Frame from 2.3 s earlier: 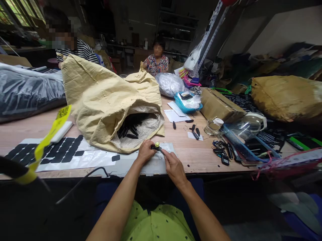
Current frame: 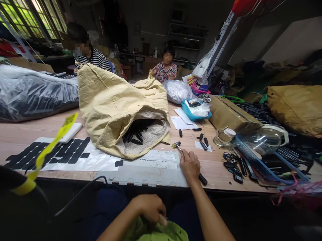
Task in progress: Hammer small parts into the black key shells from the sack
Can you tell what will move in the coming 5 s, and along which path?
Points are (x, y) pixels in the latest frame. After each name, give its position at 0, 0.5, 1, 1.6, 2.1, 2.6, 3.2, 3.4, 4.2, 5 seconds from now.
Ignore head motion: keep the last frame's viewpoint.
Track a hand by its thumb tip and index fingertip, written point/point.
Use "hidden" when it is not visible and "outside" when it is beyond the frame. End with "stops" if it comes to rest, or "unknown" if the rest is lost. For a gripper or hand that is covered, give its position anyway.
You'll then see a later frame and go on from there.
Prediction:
small hammer with yellow head and black grip: (188, 162) (186, 162) (185, 161) (186, 161) (186, 161) (186, 161) (186, 161) (186, 161) (188, 159) (177, 167)
black key shell: (137, 142) (137, 142) (157, 146) (165, 157) (165, 156) (165, 156) (165, 156) (165, 156) (164, 156) (162, 155)
left hand: (165, 220)/(164, 219) (133, 143)/(137, 142) (152, 148)/(154, 148) (160, 158)/(164, 152) (160, 156)/(163, 155) stops
right hand: (183, 155)/(181, 150) (182, 155)/(180, 149) (182, 155)/(180, 149) (182, 155)/(180, 149) (182, 155)/(180, 149) (182, 155)/(180, 150) (182, 155)/(180, 149) (182, 155)/(180, 149) (184, 155)/(181, 148) (172, 164)/(167, 156)

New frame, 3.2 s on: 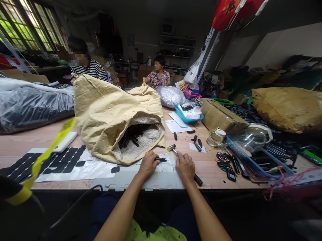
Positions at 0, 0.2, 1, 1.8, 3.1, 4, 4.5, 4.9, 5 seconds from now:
small hammer with yellow head and black grip: (183, 163) (183, 164) (185, 161) (173, 170) (185, 163) stops
left hand: (157, 161)/(160, 159) (157, 161)/(160, 159) (158, 160)/(160, 158) (157, 161)/(159, 160) (163, 219)/(168, 216) unknown
right hand: (179, 158)/(177, 152) (179, 158)/(177, 153) (180, 158)/(177, 151) (169, 168)/(164, 160) (181, 157)/(179, 152) stops

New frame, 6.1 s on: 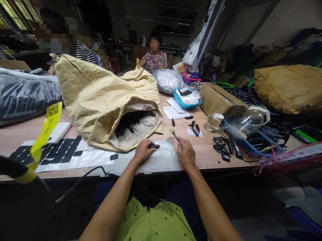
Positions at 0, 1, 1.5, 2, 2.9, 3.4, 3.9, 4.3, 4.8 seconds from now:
small hammer with yellow head and black grip: (183, 147) (172, 158) (181, 149) (181, 149) (181, 149) (180, 148) (180, 148) (176, 152) (171, 157)
black key shell: (154, 146) (155, 147) (154, 146) (166, 194) hidden hidden hidden hidden hidden
black key shell: hidden hidden hidden hidden hidden (138, 130) (154, 148) stops
left hand: (154, 149)/(155, 146) (155, 149)/(157, 147) (155, 147)/(154, 146) (168, 199)/(169, 195) (138, 128)/(136, 131) (140, 132)/(139, 131) (154, 150)/(154, 147) stops
right hand: (179, 144)/(175, 137) (170, 155)/(165, 149) (177, 144)/(175, 139) (176, 144)/(174, 140) (176, 144)/(174, 139) (176, 144)/(174, 139) (176, 143)/(175, 139) (173, 147)/(169, 141) (168, 155)/(163, 148)

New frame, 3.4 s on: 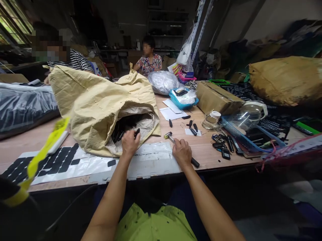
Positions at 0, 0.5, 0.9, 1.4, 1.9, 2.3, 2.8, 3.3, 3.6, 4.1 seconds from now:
small hammer with yellow head and black grip: (180, 149) (180, 149) (175, 153) (171, 159) (180, 150) stops
black key shell: (136, 133) (153, 150) (154, 150) (154, 149) (154, 151) (158, 152) hidden hidden hidden hidden
left hand: (138, 135)/(137, 135) (153, 152)/(154, 150) (154, 152)/(155, 149) (154, 151)/(155, 149) (156, 153)/(155, 151) (160, 158)/(162, 155) unknown
right hand: (175, 145)/(174, 140) (176, 144)/(174, 139) (173, 148)/(168, 142) (168, 156)/(162, 150) (177, 147)/(173, 142) (178, 145)/(175, 141) stops

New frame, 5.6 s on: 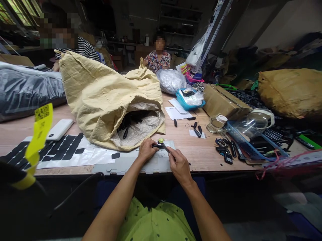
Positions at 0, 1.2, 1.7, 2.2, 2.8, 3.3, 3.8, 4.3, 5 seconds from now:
small hammer with yellow head and black grip: (173, 157) (182, 148) (183, 149) (182, 148) (182, 148) (182, 147) (171, 156) (171, 157) (181, 147)
black key shell: (125, 134) (125, 134) (125, 134) (124, 131) (157, 145) stops
left hand: (156, 148)/(157, 146) (173, 212)/(179, 204) (163, 193)/(165, 188) (129, 130)/(125, 126) (151, 145)/(154, 144) (154, 147)/(155, 145) stops
right hand: (170, 154)/(164, 147) (178, 144)/(177, 140) (178, 144)/(177, 140) (177, 143)/(176, 140) (177, 143)/(177, 140) (178, 143)/(177, 140) (167, 153)/(162, 146) (168, 154)/(163, 148) (177, 142)/(175, 138)

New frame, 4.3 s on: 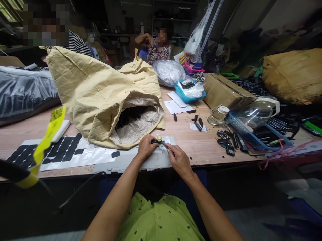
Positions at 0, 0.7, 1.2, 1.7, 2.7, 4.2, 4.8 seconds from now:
small hammer with yellow head and black grip: (172, 152) (182, 141) (182, 141) (182, 141) (183, 142) (182, 141) (170, 153)
black key shell: (156, 142) (158, 141) (170, 186) hidden hidden hidden hidden
left hand: (157, 143)/(158, 141) (157, 142)/(157, 141) (167, 186)/(169, 187) (162, 185)/(163, 180) (121, 127)/(119, 127) (157, 144)/(157, 141) (159, 144)/(158, 141)
right hand: (170, 149)/(164, 143) (178, 137)/(176, 132) (177, 136)/(176, 133) (177, 136)/(176, 134) (177, 137)/(176, 134) (177, 138)/(174, 136) (167, 149)/(161, 142)

